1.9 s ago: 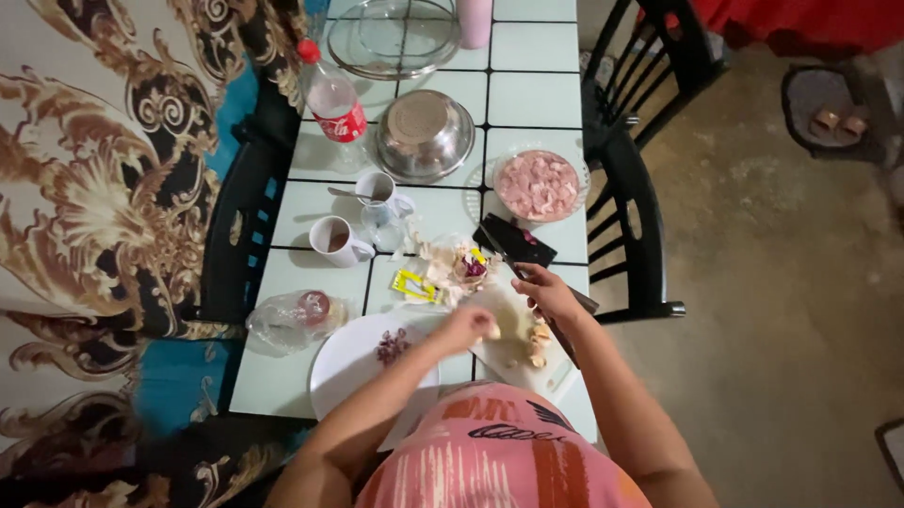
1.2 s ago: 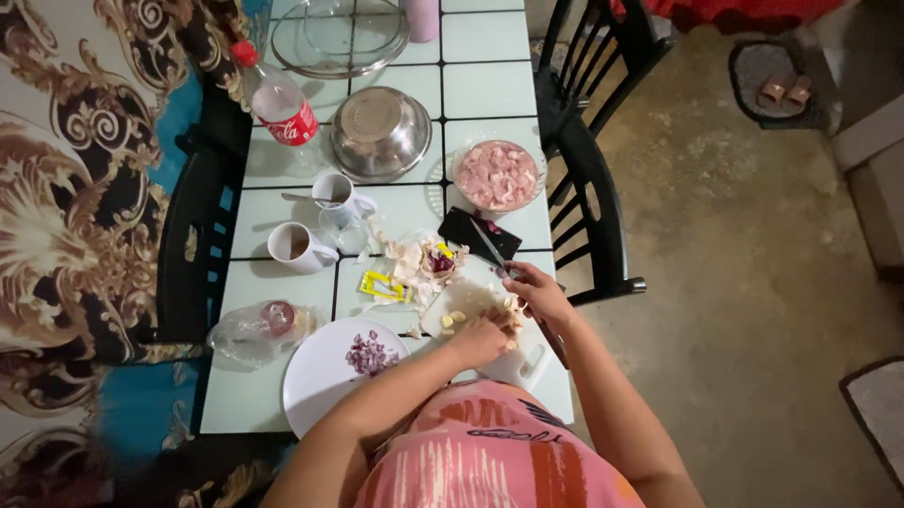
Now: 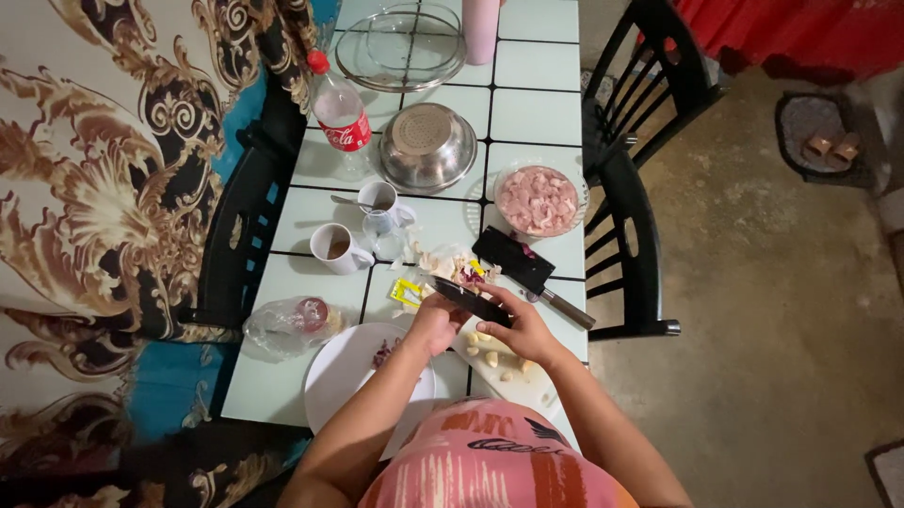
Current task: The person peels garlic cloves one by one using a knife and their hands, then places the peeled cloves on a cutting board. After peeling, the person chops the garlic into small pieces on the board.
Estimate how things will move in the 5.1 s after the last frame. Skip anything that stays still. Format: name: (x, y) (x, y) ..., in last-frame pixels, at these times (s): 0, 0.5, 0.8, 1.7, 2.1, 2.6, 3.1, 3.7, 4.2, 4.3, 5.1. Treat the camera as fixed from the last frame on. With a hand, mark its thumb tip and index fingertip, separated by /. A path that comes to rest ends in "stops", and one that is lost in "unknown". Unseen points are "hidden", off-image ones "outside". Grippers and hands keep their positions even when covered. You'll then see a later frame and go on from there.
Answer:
dark-bladed knife with brown handle: (492, 312) (488, 305) (488, 299) (491, 292) (509, 298) (481, 283) (496, 277) (491, 316) (492, 312) (494, 314) (497, 317)
garlic clove: (463, 301) (462, 299) (468, 287) (467, 280) (460, 303) (498, 338) hidden hidden hidden hidden hidden
garlic clove: hidden hidden hidden hidden hidden hidden (512, 348) (464, 299) (473, 292) (474, 292) (482, 294)
left hand: (465, 295)/(468, 286) (462, 297)/(465, 289) (467, 281)/(465, 277) (461, 275)/(465, 270) (456, 309)/(465, 298) (505, 353)/(501, 345) (511, 353)/(518, 349) (477, 296)/(477, 281) (485, 297)/(479, 288) stops
right hand: (473, 325)/(477, 281) (470, 315)/(476, 284) (480, 294)/(478, 282) (484, 283)/(482, 275) (488, 279)/(493, 268) (470, 293)/(483, 268) (488, 283)/(491, 260) (482, 329)/(488, 290) (481, 325)/(488, 289) (481, 324)/(488, 285) (490, 311)/(492, 289)

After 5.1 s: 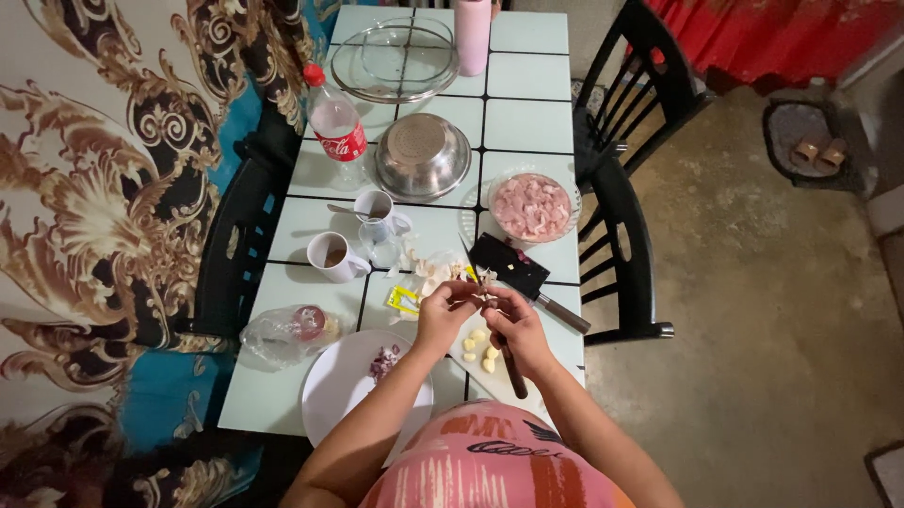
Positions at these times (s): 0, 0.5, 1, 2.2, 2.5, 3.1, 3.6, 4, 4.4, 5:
dark-bladed knife with brown handle: (493, 319) (494, 317) (492, 320) (479, 302) (484, 303) (465, 284) (495, 291) (549, 309) (524, 334) (492, 318)
garlic clove: (477, 296) (470, 290) (473, 287) (458, 278) (449, 278) (486, 347) hidden hidden hidden hidden
garlic clove: hidden hidden hidden hidden hidden hidden hidden (526, 348) (491, 311) (463, 300)
left hand: (480, 302)/(475, 288) (465, 289)/(466, 281) (466, 288)/(466, 278) (456, 278)/(456, 267) (443, 273)/(444, 266) (489, 355)/(487, 354) (509, 355)/(509, 349) (528, 365)/(521, 361) (503, 321)/(492, 310) (483, 304)/(478, 293)
right hand: (486, 313)/(487, 291) (492, 307)/(489, 290) (481, 307)/(479, 282) (475, 289)/(471, 278) (479, 288)/(475, 276) (457, 295)/(467, 283) (487, 298)/(491, 268) (542, 316)/(546, 300) (517, 336)/(516, 308) (482, 329)/(485, 290)

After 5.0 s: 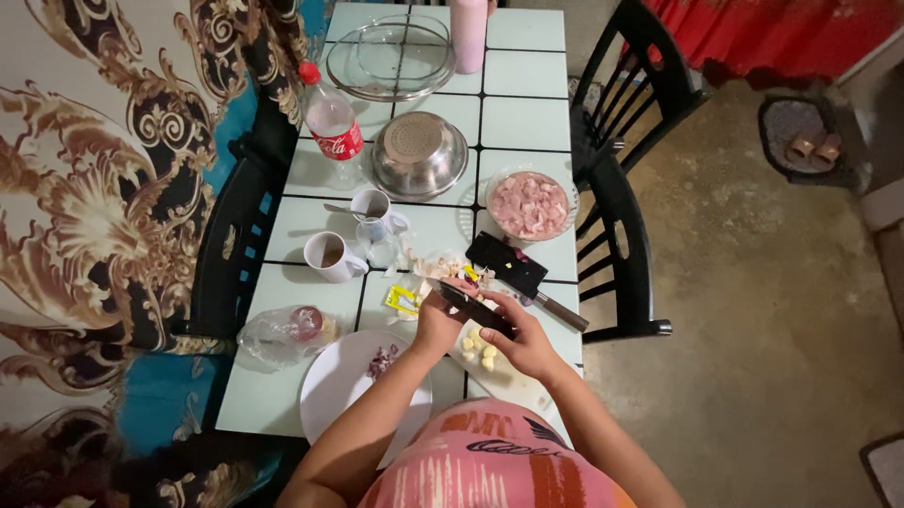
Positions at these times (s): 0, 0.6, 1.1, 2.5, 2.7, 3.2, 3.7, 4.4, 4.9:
dark-bladed knife with brown handle: (490, 317) (488, 312) (489, 321) (471, 307) (470, 306) (468, 304) (487, 305) (512, 299) (557, 315)
garlic clove: (460, 301) (463, 294) (467, 295) (448, 280) (447, 280) (440, 280) (426, 288) hidden hidden
left hand: (481, 304)/(476, 293) (479, 299)/(475, 291) (481, 307)/(466, 288) (449, 285)/(446, 270) (447, 288)/(444, 272) (436, 277)/(440, 266) (422, 284)/(427, 278) (503, 371)/(500, 369) (545, 322)/(538, 323)
right hand: (480, 329)/(482, 290) (485, 326)/(483, 294) (478, 313)/(477, 291) (461, 303)/(460, 276) (460, 303)/(458, 277) (464, 287)/(459, 283) (471, 283)/(469, 275) (499, 293)/(500, 277) (546, 306)/(544, 297)

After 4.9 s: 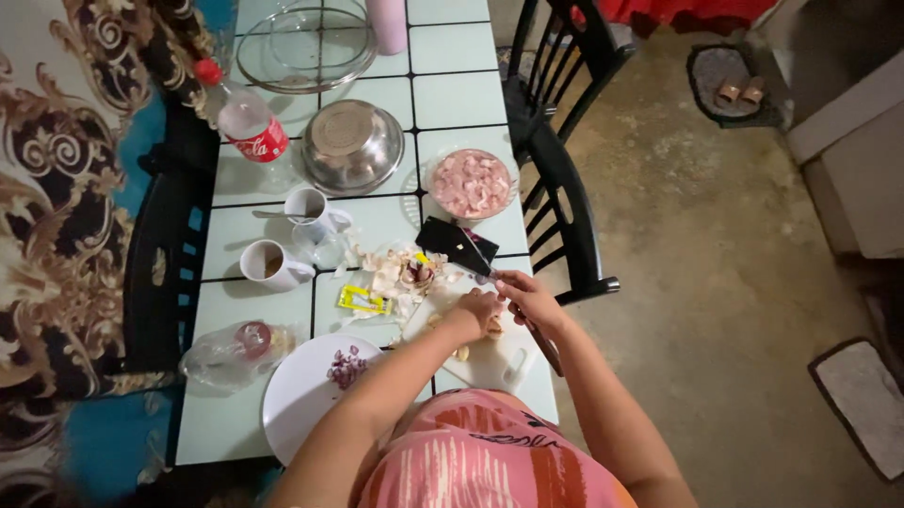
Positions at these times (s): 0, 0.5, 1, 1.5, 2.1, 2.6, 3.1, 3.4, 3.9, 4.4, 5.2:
dark-bladed knife with brown handle: (508, 292) (499, 320) (429, 308) (429, 305) (430, 309) (421, 308) (425, 312) (427, 310) (429, 304) (432, 299) (435, 296)
garlic clove: (496, 302) (455, 298) (410, 295) (408, 294) (407, 301) (409, 298) (410, 296) (409, 294) (400, 282) (389, 282) (406, 281)
left hand: (501, 300)/(495, 302) (458, 298)/(454, 290) (416, 294)/(409, 273) (420, 294)/(413, 276) (418, 293)/(413, 280) (417, 292)/(408, 292) (414, 293)/(406, 290) (414, 291)/(404, 286) (407, 288)/(393, 274) (384, 281)/(389, 269) (416, 293)/(408, 278)
right hand: (496, 285)/(495, 276) (479, 308)/(476, 287) (424, 323)/(419, 287) (423, 320)/(420, 285) (426, 324)/(423, 286) (412, 319)/(407, 281) (419, 315)/(412, 282) (420, 311)/(414, 283) (423, 292)/(415, 284) (425, 282)/(414, 279) (429, 281)/(418, 274)

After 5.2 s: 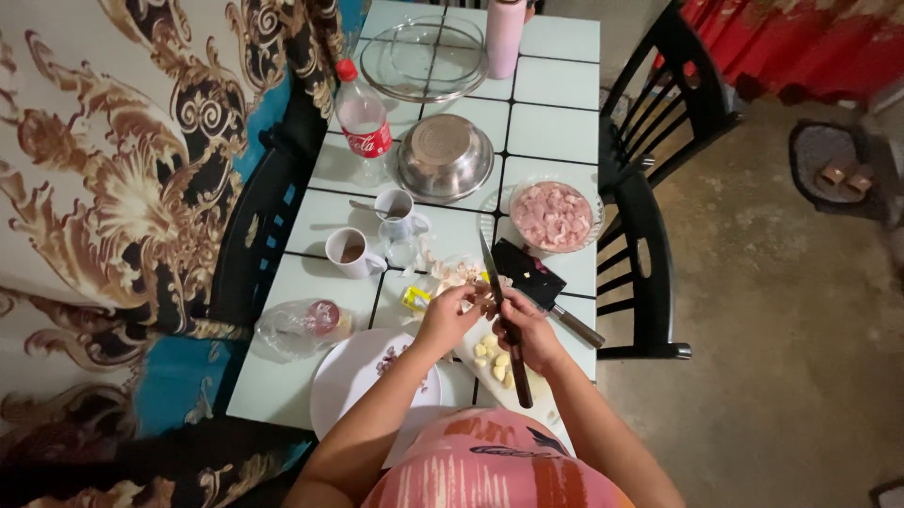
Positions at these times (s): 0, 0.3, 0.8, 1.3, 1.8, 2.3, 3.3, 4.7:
dark-bladed knife with brown handle: (506, 316) (509, 316) (509, 317) (588, 352) (591, 350) (516, 339) (503, 326) (496, 321)
garlic clove: (479, 295) (475, 297) (444, 316) hidden hidden hidden hidden hidden
garlic clove: hidden hidden hidden hidden (548, 364) (485, 316) (476, 308) (478, 309)
left hand: (485, 308)/(480, 292) (476, 300)/(473, 293) (446, 314)/(445, 312) (530, 375)/(526, 378) (548, 365)/(541, 369) (489, 306)/(495, 290) (492, 309)/(486, 296) (486, 313)/(482, 306)
right hand: (504, 300)/(493, 291) (510, 296)/(497, 287) (494, 302)/(499, 293) (579, 325)/(579, 321) (583, 330)/(581, 326) (513, 356)/(516, 311) (494, 343)/(499, 302) (489, 332)/(493, 305)

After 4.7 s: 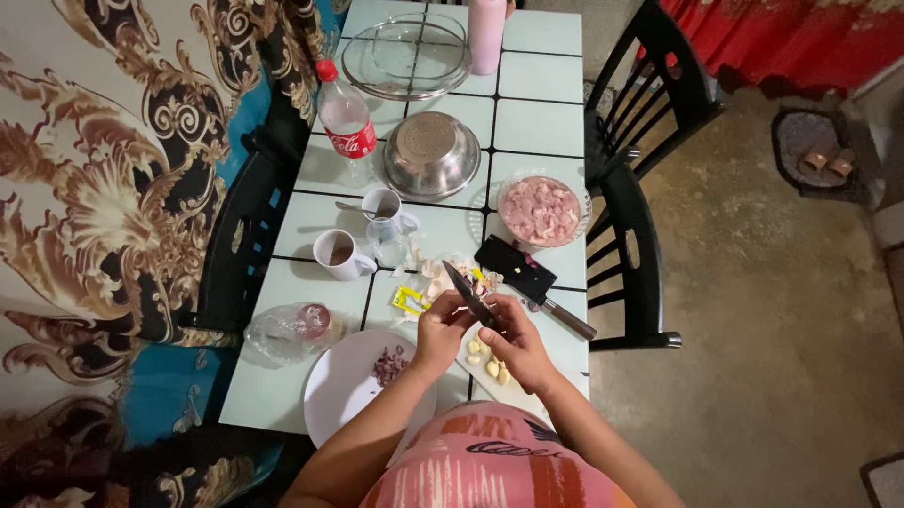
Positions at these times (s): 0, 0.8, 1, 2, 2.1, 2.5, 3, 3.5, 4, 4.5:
dark-bladed knife with brown handle: (487, 317) (480, 303) (476, 302) (471, 283) (477, 286) (489, 302) (534, 318) (554, 321) (497, 326) (500, 323)
garlic clove: (469, 306) (459, 286) (455, 285) (428, 289) (433, 302) (466, 326) hidden hidden hidden hidden
garlic clove: hidden hidden hidden hidden hidden hidden hidden (526, 330) (475, 314) (482, 313)
left hand: (477, 310)/(473, 303) (456, 290)/(457, 276) (456, 290)/(454, 273) (429, 295)/(411, 261) (437, 306)/(429, 292) (472, 337)/(472, 325) (529, 354)/(519, 340) (526, 338)/(530, 339) (472, 313)/(480, 303) (486, 312)/(486, 313)
right hand: (480, 329)/(484, 302) (479, 293)/(476, 292) (474, 291)/(473, 289) (463, 293)/(474, 270) (469, 295)/(482, 282) (481, 310)/(488, 282) (524, 324)/(528, 296) (547, 329)/(547, 305) (490, 342)/(494, 301) (497, 339)/(496, 298)

